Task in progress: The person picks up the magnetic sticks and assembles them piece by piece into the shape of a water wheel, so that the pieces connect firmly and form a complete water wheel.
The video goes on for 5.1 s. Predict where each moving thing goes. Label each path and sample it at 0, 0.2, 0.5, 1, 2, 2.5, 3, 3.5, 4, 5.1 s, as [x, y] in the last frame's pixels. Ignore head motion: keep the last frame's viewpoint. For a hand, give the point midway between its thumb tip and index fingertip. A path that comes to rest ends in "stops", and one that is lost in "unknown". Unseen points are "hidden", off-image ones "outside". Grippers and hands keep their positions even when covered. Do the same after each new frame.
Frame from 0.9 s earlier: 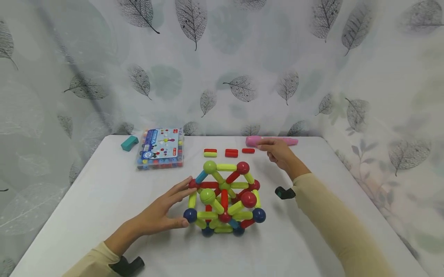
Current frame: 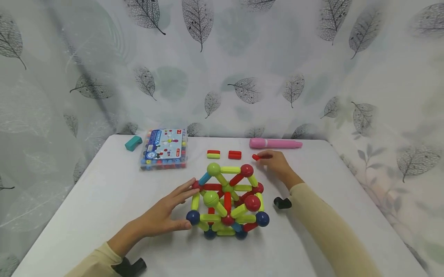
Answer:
red magnetic stick: [256, 158] [261, 158] [268, 192] [259, 211] [258, 215] stops
yellow-green magnetic stick: [214, 156] [214, 156] [214, 156] [214, 156] [214, 156] [214, 156] [201, 164] [187, 172] [200, 204] [200, 212]
right hand: [259, 159] [264, 159] [270, 191] [260, 210] [270, 200] [276, 204] [274, 206] [269, 203] [270, 204] [255, 159]

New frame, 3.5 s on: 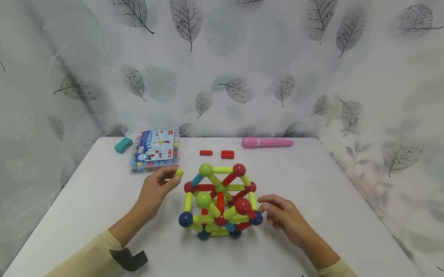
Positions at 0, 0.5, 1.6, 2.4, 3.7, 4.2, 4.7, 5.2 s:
yellow-green magnetic stick: [179, 174] [193, 206] [193, 213] stops
red magnetic stick: [228, 157] [228, 157] [228, 157] [227, 157] [230, 191] [223, 199] [223, 202] [224, 203]
left hand: [184, 175] [197, 205] [193, 217] [191, 209] [193, 207] stops
right hand: [262, 202] [262, 203] [247, 158] [232, 159] [237, 192] [229, 200] [229, 203] [234, 207]

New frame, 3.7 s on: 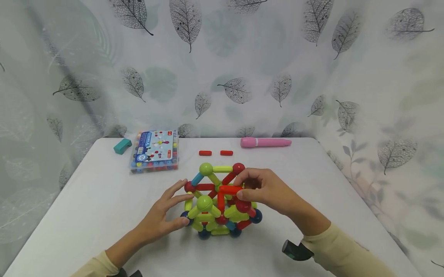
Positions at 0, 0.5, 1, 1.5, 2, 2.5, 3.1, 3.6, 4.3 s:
red magnetic stick: [230, 190] [224, 198] [224, 202] stops
right hand: [237, 191] [229, 199] [230, 203] [235, 206] [232, 203] [231, 201] [231, 204] [251, 148] [230, 156]

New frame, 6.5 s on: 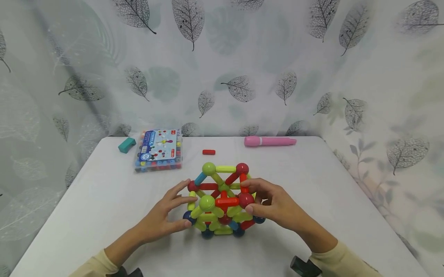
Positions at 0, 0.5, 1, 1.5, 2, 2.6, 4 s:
red magnetic stick: [209, 152] [209, 152] [209, 152] [209, 156] [191, 168] [204, 183] [208, 186]
left hand: [197, 210] [204, 163] [211, 149] [209, 157] [193, 168] [204, 183] [200, 196]
right hand: [245, 197] [247, 198] [250, 200] [252, 200] [253, 199] [252, 199] [257, 197]

